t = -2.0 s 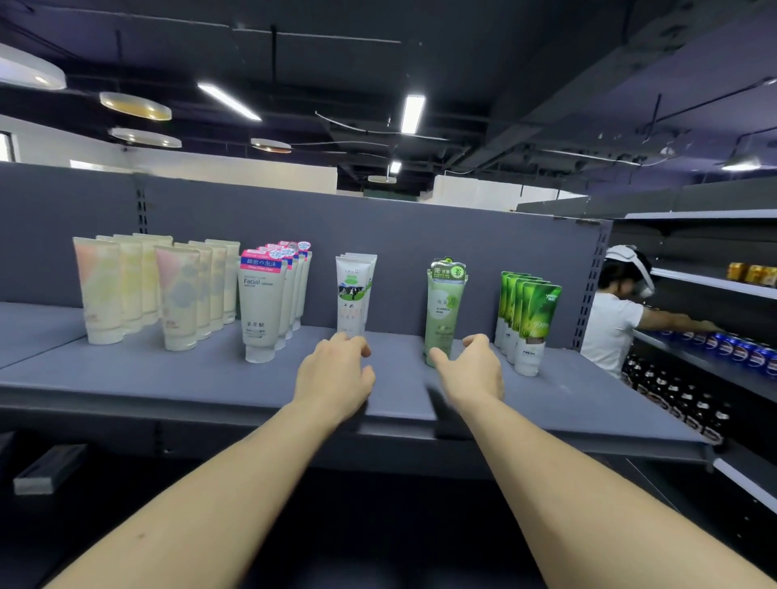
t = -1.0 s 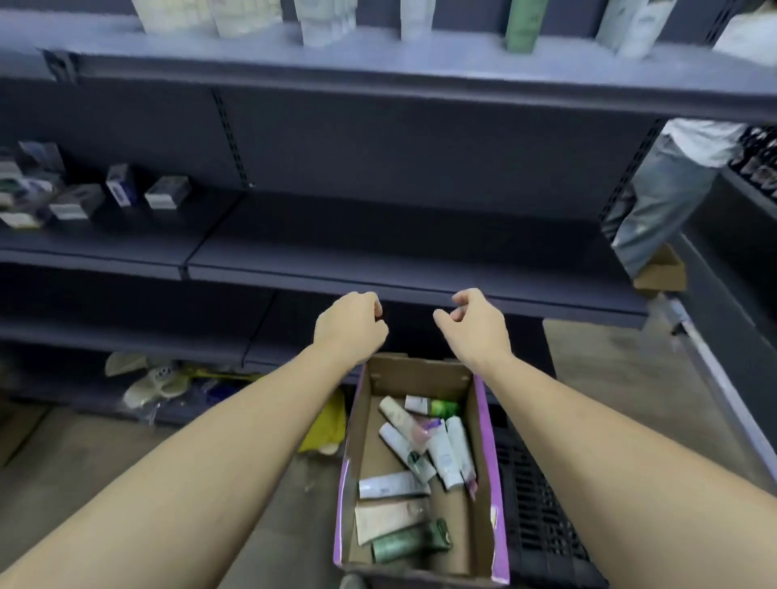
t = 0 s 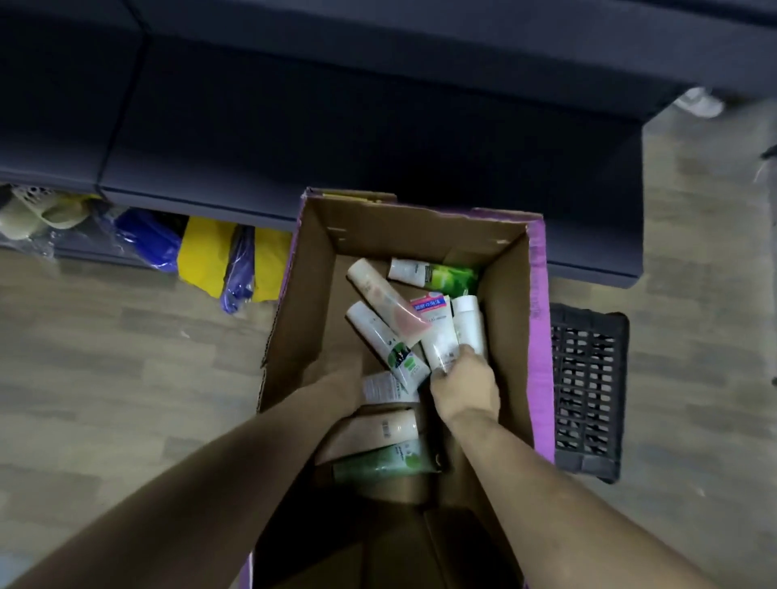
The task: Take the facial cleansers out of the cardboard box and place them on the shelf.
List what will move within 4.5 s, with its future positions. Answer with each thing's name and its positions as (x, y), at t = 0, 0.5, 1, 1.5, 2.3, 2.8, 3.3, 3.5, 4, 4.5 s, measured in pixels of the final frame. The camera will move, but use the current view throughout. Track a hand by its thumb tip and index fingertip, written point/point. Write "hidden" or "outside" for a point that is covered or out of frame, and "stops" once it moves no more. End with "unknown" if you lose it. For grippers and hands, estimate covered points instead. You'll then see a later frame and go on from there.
white tube with green cow-pasture label: (384, 389) (388, 395) (378, 358) (414, 314) hidden hidden hidden hidden hidden hidden
white Facial tube with pink and blue top: (437, 334) (427, 342) (434, 361) (491, 325) hidden hidden hidden hidden hidden hidden
left hand: (359, 380)/(355, 372) (384, 421)/(357, 392) (370, 362)/(362, 357) (414, 387)/(393, 363) unknown
right hand: (441, 371)/(452, 358) (431, 376)/(450, 358) (419, 395)/(448, 379) (455, 389)/(506, 358) unknown

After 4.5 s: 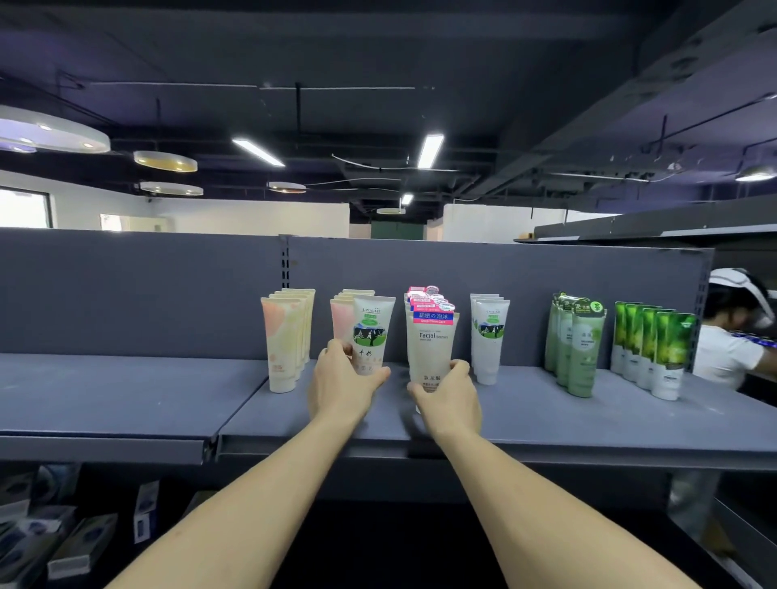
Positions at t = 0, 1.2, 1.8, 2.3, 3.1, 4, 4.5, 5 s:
white tube with green cow-pasture label: (370, 338) (502, 351) (498, 344) (489, 341) (490, 340) (487, 344) (487, 344) hidden
left hand: (387, 369)/(354, 352) (539, 391)/(504, 378) (532, 372)/(499, 362) (513, 366)/(486, 358) (508, 369)/(483, 360) (588, 511)/(586, 515) outside outside
right hand: (411, 383)/(445, 371) (544, 392)/(551, 376) (552, 368)/(552, 355) (542, 371)/(541, 359) (559, 380)/(560, 366) (686, 555)/(673, 527) outside outside

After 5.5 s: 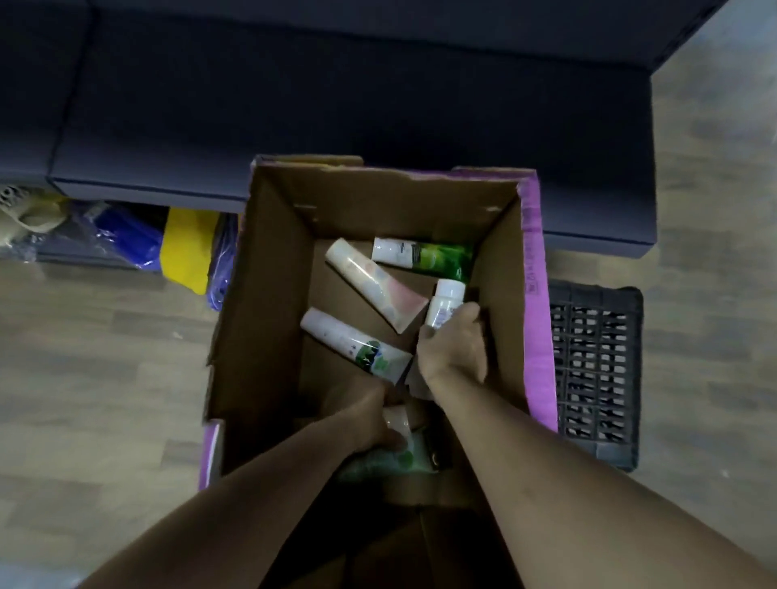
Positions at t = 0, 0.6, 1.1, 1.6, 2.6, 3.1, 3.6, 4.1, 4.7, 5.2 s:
pale yellow and peach tube: (386, 421) (365, 379) (353, 352) (364, 351) (341, 313) (361, 216) hidden hidden hidden hidden
white Facial tube with pink and blue top: (437, 328) (423, 373) (405, 348) (427, 351) (425, 315) (494, 230) hidden hidden hidden hidden
left hand: (407, 442)/(398, 398) (387, 393)/(376, 367) (352, 367)/(332, 343) (369, 368)/(358, 359) (355, 357)/(328, 328) (391, 320)/(334, 244) unknown
right hand: (431, 323)/(459, 315) (431, 327)/(453, 293) (399, 403)/(379, 379) (392, 371)/(402, 367) (388, 360)/(436, 322) (439, 305)/(512, 225) unknown

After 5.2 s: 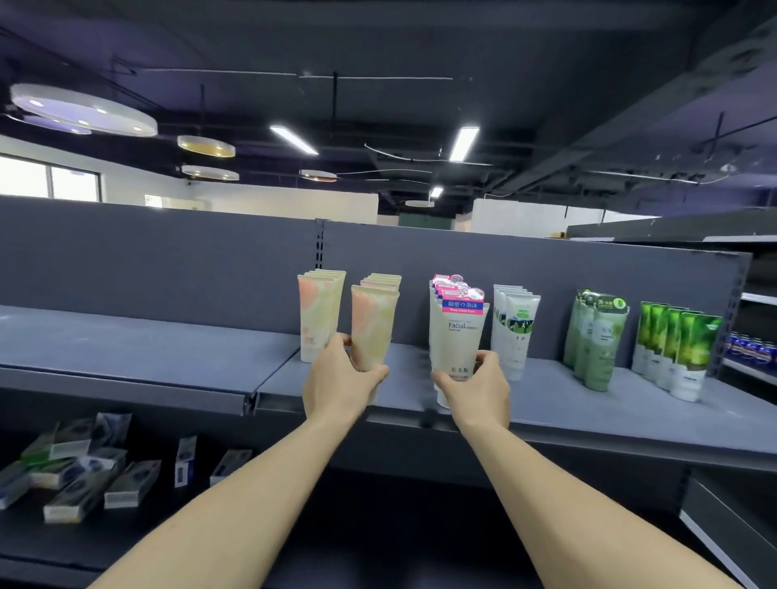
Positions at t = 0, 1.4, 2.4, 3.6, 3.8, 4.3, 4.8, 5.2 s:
pale yellow and peach tube: (371, 333) (310, 315) (310, 327) stops
left hand: (386, 364)/(357, 344) (321, 340)/(296, 329) (339, 366)/(337, 365) outside outside outside outside outside
right hand: (435, 370)/(469, 360) (358, 345)/(359, 340) (393, 382)/(396, 379) outside outside outside outside outside

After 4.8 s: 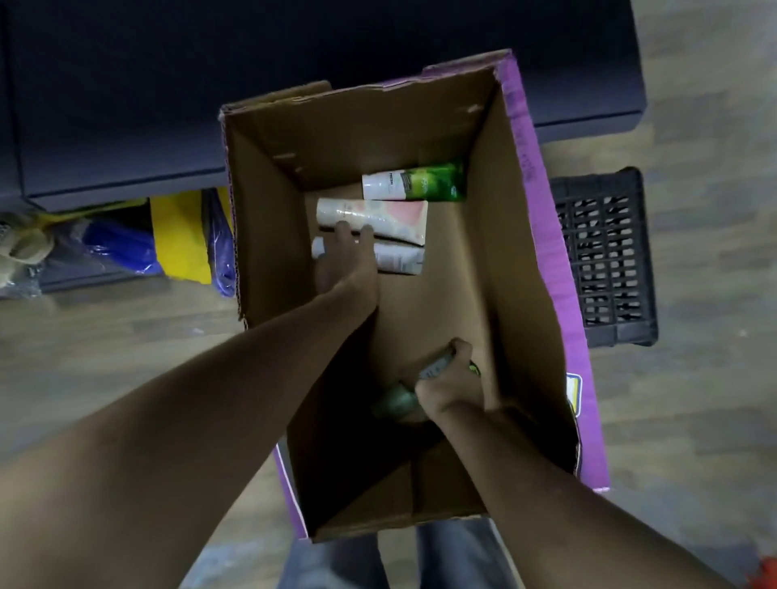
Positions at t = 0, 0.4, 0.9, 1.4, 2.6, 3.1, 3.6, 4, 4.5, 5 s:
white tube with green cow-pasture label: (378, 256) (383, 278) (383, 273) (353, 79) hidden hidden hidden hidden hidden hidden
pale green tube with dark top: (421, 383) (423, 325) (442, 302) (491, 66) hidden hidden hidden hidden hidden hidden
left hand: (361, 276)/(361, 226) (364, 274)/(352, 258) (397, 306)/(359, 285) (392, 162)/(338, 172) unknown
right hand: (425, 383)/(456, 340) (423, 350)/(451, 296) (412, 336)/(449, 324) (431, 183)/(485, 143) unknown

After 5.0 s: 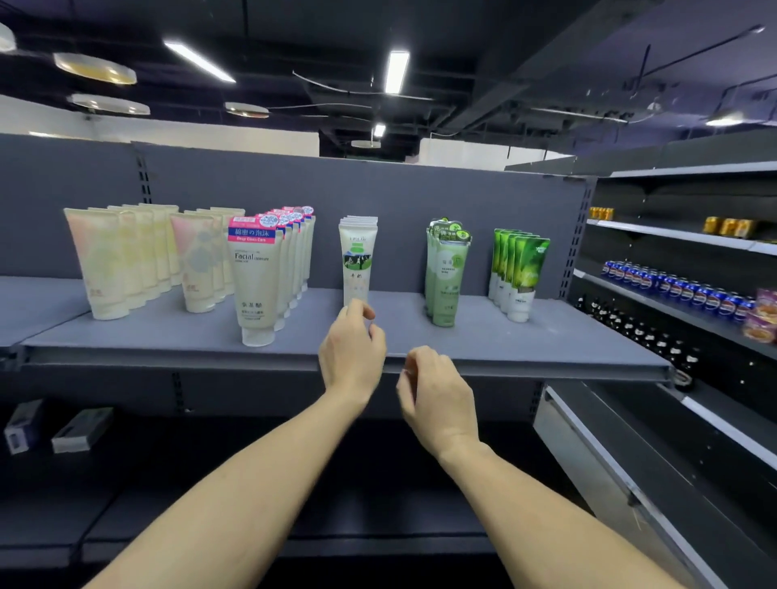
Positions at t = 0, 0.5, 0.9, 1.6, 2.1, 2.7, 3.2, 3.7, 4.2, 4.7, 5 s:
pastel pink and white tube: hidden outside outside outside outside outside outside outside (385, 574) (399, 380) (414, 301)
bright green tube with white base: hidden outside outside outside outside outside outside outside (429, 584) (447, 379) (467, 301)
left hand: (369, 325)/(370, 318) (370, 488)/(372, 484) outside outside outside outside outside outside outside (428, 418)/(393, 404) (439, 336)/(401, 306)
right hand: (405, 376)/(410, 373) (406, 501)/(428, 452) outside outside outside outside outside outside outside/(432, 582) (432, 402)/(457, 368) (447, 321)/(479, 296)

